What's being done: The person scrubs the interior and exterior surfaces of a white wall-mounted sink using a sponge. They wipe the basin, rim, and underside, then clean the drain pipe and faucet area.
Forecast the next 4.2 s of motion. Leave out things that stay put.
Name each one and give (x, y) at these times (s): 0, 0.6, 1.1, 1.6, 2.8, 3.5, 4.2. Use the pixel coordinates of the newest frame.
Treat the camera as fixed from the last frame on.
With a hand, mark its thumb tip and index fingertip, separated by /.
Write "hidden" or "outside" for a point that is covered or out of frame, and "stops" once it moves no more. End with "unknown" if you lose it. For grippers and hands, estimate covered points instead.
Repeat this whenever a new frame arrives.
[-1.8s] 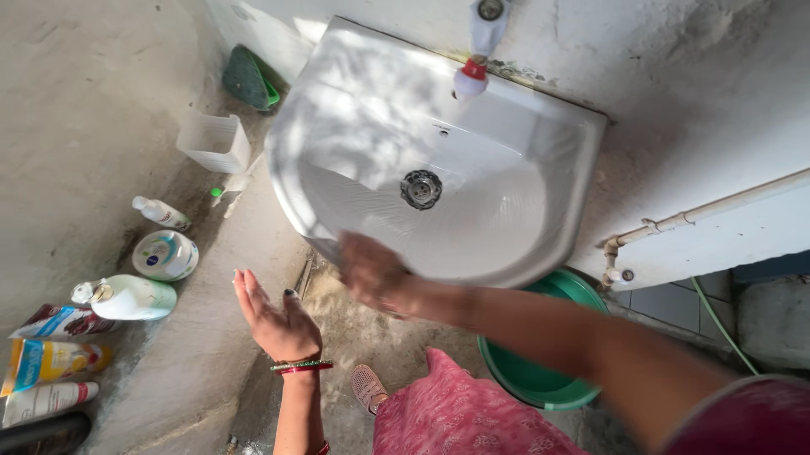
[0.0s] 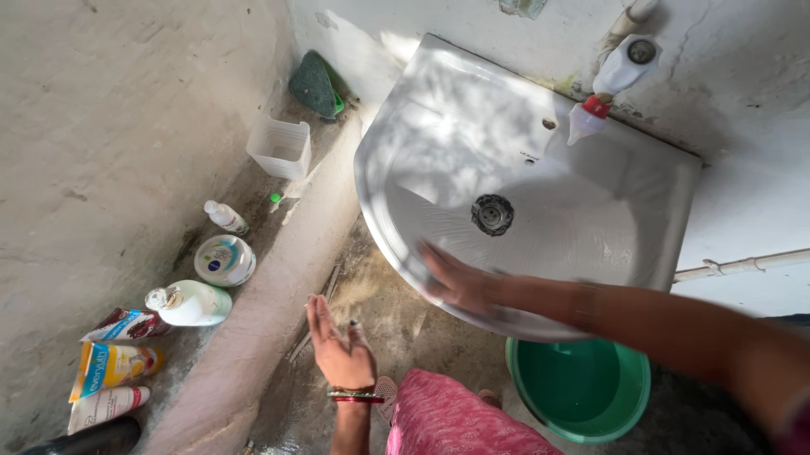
grey-green scrub sponge: hidden (417, 152) hidden hidden hidden hidden (424, 310)
left hand: (351, 325)/(315, 294) (347, 328)/(311, 297) (351, 323)/(315, 293) (351, 321)/(316, 290) (350, 319)/(313, 294) (357, 306)/(323, 274) (414, 262)/(408, 233)
right hand: (445, 294)/(429, 249) (355, 181)/(379, 140) (492, 319)/(478, 268) (496, 320)/(465, 272) (429, 219)/(377, 183) (446, 318)/(455, 247) (423, 309)/(425, 293)

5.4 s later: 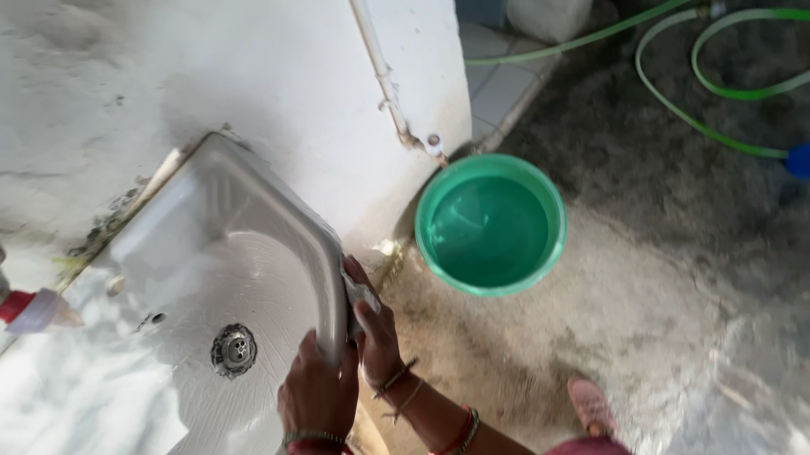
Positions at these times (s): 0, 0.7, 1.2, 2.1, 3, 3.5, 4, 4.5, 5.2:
grey-green scrub sponge: (361, 296) (366, 277) (358, 265) (313, 404) (337, 338) (317, 404) (298, 351) (271, 337) (316, 358)
left hand: (348, 346)/(311, 333) (337, 349)/(297, 367) (296, 389)/(284, 383) (261, 401)/(245, 401) (247, 411)/(238, 413) (246, 409)/(238, 406) (204, 439)/(205, 436) (206, 441)/(207, 440) outside/(225, 427)
right hand: (360, 300)/(350, 260) (367, 282)/(344, 240) (363, 268)/(362, 235) (320, 404)/(319, 369) (341, 340)/(342, 305) (323, 373)/(320, 363) (291, 361)/(276, 381) (281, 333)/(253, 351) (313, 365)/(300, 384)

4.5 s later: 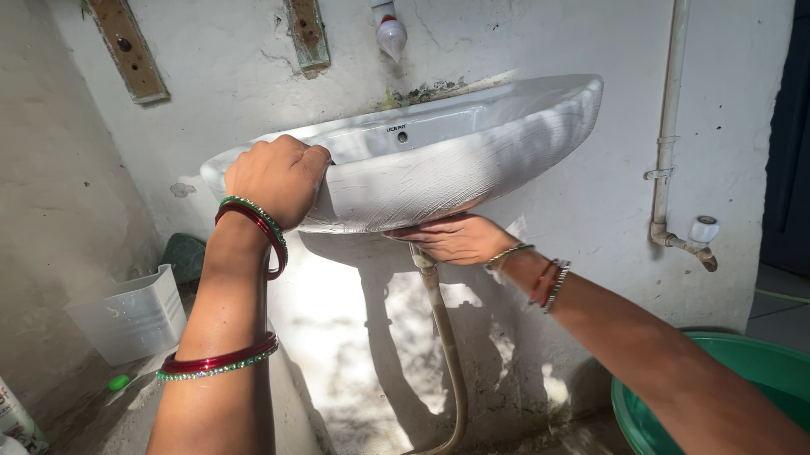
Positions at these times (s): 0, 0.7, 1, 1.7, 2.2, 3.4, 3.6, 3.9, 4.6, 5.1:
grey-green scrub sponge: (411, 229) (446, 209) (398, 232) (464, 207) (507, 203) (461, 154) (390, 232) (299, 301) (186, 203) (184, 176)
left hand: (315, 153)/(304, 186) (298, 126)/(330, 172) (296, 130)/(326, 168) (461, 144)/(397, 180) (465, 149)/(402, 186) (441, 143)/(457, 124) (349, 254)/(341, 225) (255, 297)/(294, 260) (204, 213)/(194, 202) (254, 208)/(278, 184)
right hand: (421, 236)/(389, 222) (433, 225)/(408, 215) (369, 257)/(344, 233) (466, 206)/(499, 164) (524, 201)/(540, 177) (467, 180)/(470, 125) (395, 241)/(381, 201) (325, 328)/(279, 299) (304, 173)/(356, 187) (293, 181)/(350, 185)

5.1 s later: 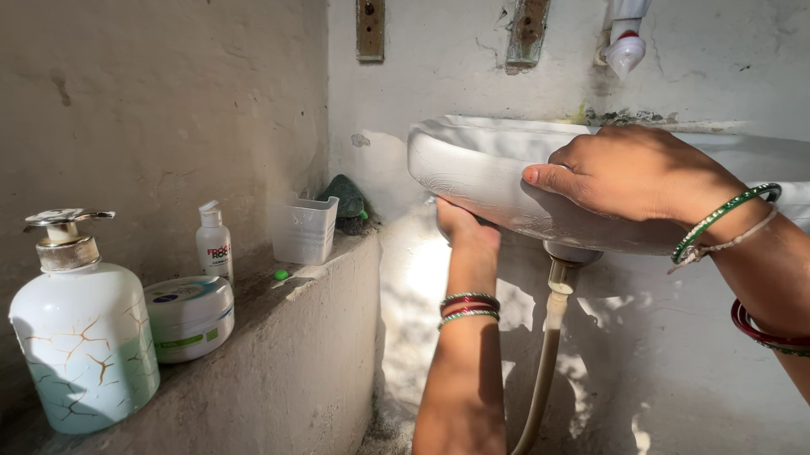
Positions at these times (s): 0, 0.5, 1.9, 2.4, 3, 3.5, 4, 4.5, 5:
grey-green scrub sponge: (413, 140) (411, 120) (618, 168) (664, 183) (600, 202) (602, 252) (603, 237) (587, 254) (568, 332)
left hand: (448, 185)/(469, 169) (419, 127)/(410, 113) (655, 188)/(642, 130) (729, 210)/(707, 151) (648, 227)/(661, 184) (580, 264)/(636, 262) (584, 255)/(648, 253) (549, 267)/(580, 253) (558, 351)/(578, 317)
right hand: (534, 174)/(569, 193) (529, 182)/(575, 196) (740, 137)/(695, 186) (809, 123)/(739, 179) outside/(731, 172) outside/(730, 177) outside/(737, 166) outside (585, 328)/(559, 319)

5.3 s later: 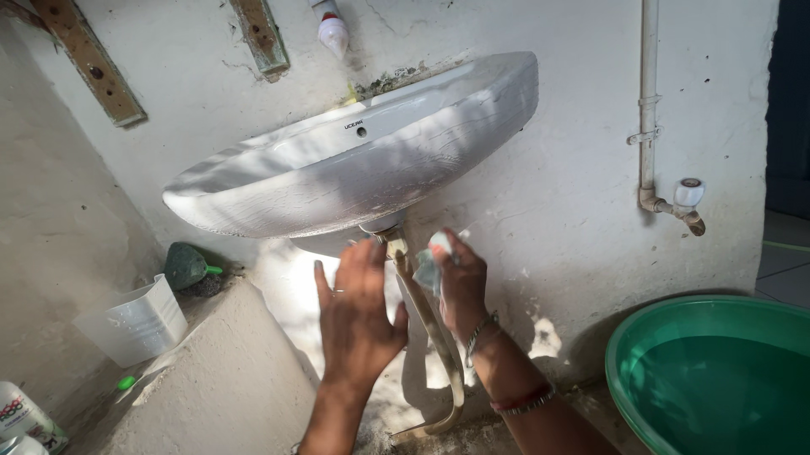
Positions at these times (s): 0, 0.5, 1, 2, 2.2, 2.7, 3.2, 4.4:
grey-green scrub sponge: (434, 262) (421, 219) (391, 229) (424, 216) (401, 237) (406, 226) hidden (462, 246)
left hand: (399, 304)/(379, 251) (396, 222)/(316, 181) (379, 223)/(304, 179) (383, 216)/(300, 182) (382, 218)/(300, 179) (378, 201)/(303, 176) (381, 211)/(309, 174) (380, 217)/(298, 184)
right hand: (435, 248)/(439, 234) (418, 216)/(411, 204) (364, 255)/(359, 244) (416, 211)/(414, 198) (403, 230)/(404, 217) (416, 215)/(419, 207) (347, 252)/(344, 238) (462, 241)/(462, 222)

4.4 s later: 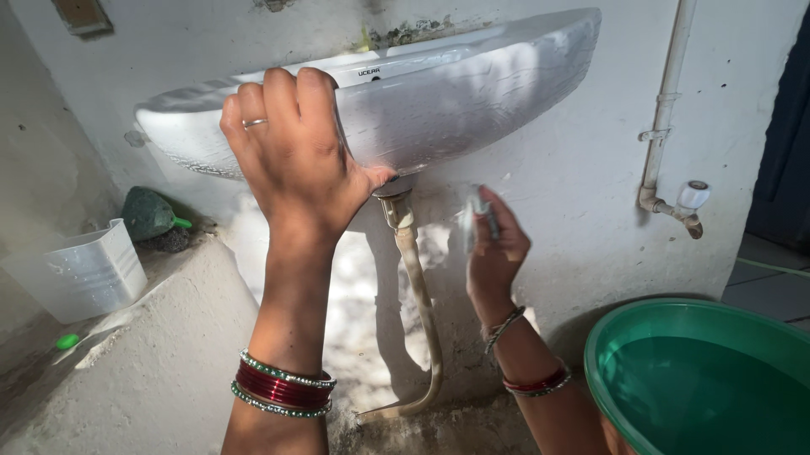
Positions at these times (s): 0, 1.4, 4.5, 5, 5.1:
grey-green scrub sponge: (475, 217) (408, 225) (423, 323) (387, 192) (392, 185)
left hand: (416, 160)/(324, 99) (419, 179)/(326, 101) (397, 159)/(313, 81) (398, 147)/(307, 80) (400, 147)/(306, 80)
right hand: (476, 212)/(478, 191) (395, 238)/(393, 236) (409, 327)/(421, 321) (372, 202)/(400, 180) (366, 192)/(388, 175)

